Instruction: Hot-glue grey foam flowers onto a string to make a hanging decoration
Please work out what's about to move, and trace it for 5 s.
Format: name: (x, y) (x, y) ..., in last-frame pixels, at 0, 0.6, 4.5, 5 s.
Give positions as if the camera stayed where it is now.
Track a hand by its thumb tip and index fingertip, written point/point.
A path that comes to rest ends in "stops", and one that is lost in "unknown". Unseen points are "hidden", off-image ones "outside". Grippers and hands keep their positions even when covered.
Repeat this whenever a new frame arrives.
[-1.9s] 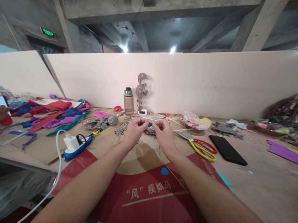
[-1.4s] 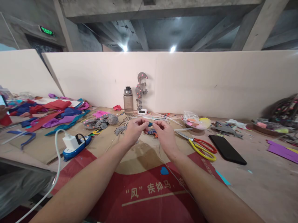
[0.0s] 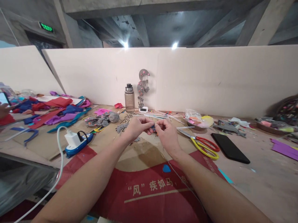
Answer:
blue foam flower bud on a string: (154, 125) (153, 125) (140, 113) (140, 112)
left hand: (156, 124)/(154, 126) (155, 122)/(153, 126) (140, 111)/(140, 113) (139, 111)/(139, 113)

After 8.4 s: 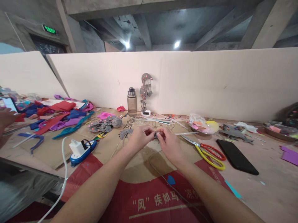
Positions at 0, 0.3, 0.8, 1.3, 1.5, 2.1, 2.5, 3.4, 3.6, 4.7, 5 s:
blue hot glue gun: (155, 136) (155, 136) (155, 136) (160, 137) (160, 137) (164, 124) (161, 125) (160, 127) (160, 127) (160, 127) (162, 126)
blue foam flower bud on a string: (155, 134) (155, 134) (141, 124) (136, 117) (141, 119) (142, 121) stops
left hand: (153, 134)/(155, 136) (155, 131)/(154, 134) (145, 123)/(144, 125) (136, 116)/(134, 117) (141, 119)/(141, 120) (142, 120)/(141, 122) stops
right hand: (159, 134)/(157, 133) (159, 133)/(158, 134) (157, 135)/(154, 138) (163, 138)/(166, 140) (165, 142)/(165, 142) (161, 133)/(161, 129) (159, 135)/(158, 131) (158, 136)/(157, 133) (158, 136)/(157, 134) (158, 136)/(157, 134) (159, 135)/(160, 132)

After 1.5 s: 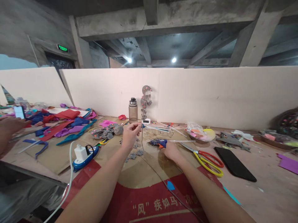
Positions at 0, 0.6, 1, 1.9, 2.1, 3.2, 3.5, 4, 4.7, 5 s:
blue hot glue gun: (160, 144) (162, 130) (160, 131) (159, 133) (159, 133) (159, 133) (161, 132) (162, 140) (157, 144) (157, 144)
blue foam flower bud on a string: (142, 126) (142, 128) (144, 128) (145, 129) (144, 128) (145, 129) (143, 128) (151, 132) (156, 138) (156, 138)
left hand: (142, 125)/(141, 127) (143, 126)/(141, 128) (144, 127)/(143, 128) (145, 127)/(144, 129) (145, 127)/(143, 129) (145, 127)/(143, 130) (144, 126)/(142, 128) (151, 133)/(152, 133) (154, 137)/(155, 137) (156, 137)/(156, 136)
right hand: (165, 150)/(165, 149) (160, 139)/(160, 136) (158, 140)/(158, 137) (157, 141)/(157, 139) (157, 141)/(157, 140) (157, 141)/(157, 140) (158, 140)/(159, 138) (162, 146)/(166, 146) (158, 137)/(159, 138) (159, 137)/(159, 138)

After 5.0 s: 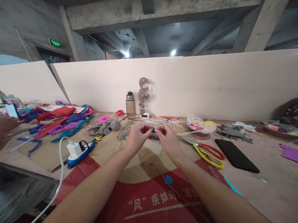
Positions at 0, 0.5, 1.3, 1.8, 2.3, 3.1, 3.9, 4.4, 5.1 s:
blue hot glue gun: (155, 137) (155, 137) (155, 137) (155, 137) (155, 137) (155, 137) (155, 137) (156, 132) (158, 123)
blue foam flower bud on a string: (154, 131) (154, 131) (153, 132) (153, 133) (154, 133) (153, 135) (124, 112) (134, 114) (139, 118)
left hand: (153, 129)/(153, 129) (153, 130)/(152, 131) (151, 131)/(151, 134) (153, 131)/(152, 133) (154, 132)/(153, 133) (156, 132)/(153, 134) (123, 111)/(122, 114) (132, 114)/(131, 116) (137, 117)/(137, 119)
right hand: (156, 130)/(157, 131) (156, 130)/(155, 131) (156, 133)/(155, 131) (155, 132)/(156, 135) (156, 132)/(157, 133) (156, 133)/(155, 135) (155, 135)/(153, 140) unknown

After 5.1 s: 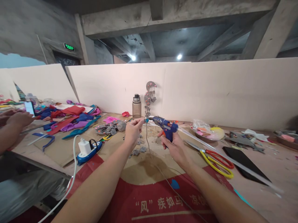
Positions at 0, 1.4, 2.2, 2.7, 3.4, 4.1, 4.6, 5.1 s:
blue hot glue gun: (167, 127) (163, 129) (164, 129) (167, 135) (161, 140) stops
blue foam flower bud on a string: (147, 120) (148, 122) (148, 121) (149, 123) (157, 130) (157, 131) (158, 132) (162, 134)
left hand: (145, 119)/(145, 122) (148, 121)/(147, 122) (147, 120)/(147, 122) (148, 122)/(148, 124) (154, 129)/(155, 130) (156, 130)/(155, 132) (158, 130)/(156, 132) (162, 131)/(161, 133)
right hand: (162, 136)/(161, 134) (160, 138)/(159, 137) (160, 138)/(159, 137) (166, 140)/(168, 144) (158, 132)/(161, 132) (159, 131)/(159, 134) (160, 131)/(161, 131) (164, 132)/(164, 136)

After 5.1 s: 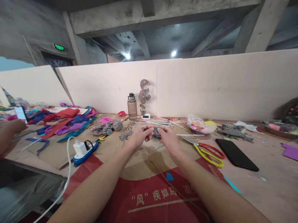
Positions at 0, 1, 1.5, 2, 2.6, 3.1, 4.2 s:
blue foam flower bud on a string: (156, 130) (156, 135) (154, 134) (157, 132) (158, 134) (150, 128) (141, 122)
left hand: (155, 128)/(155, 129) (156, 133)/(155, 135) (154, 131)/(152, 134) (156, 130)/(155, 134) (158, 132)/(156, 134) (150, 127)/(148, 129) (141, 121)/(140, 123)

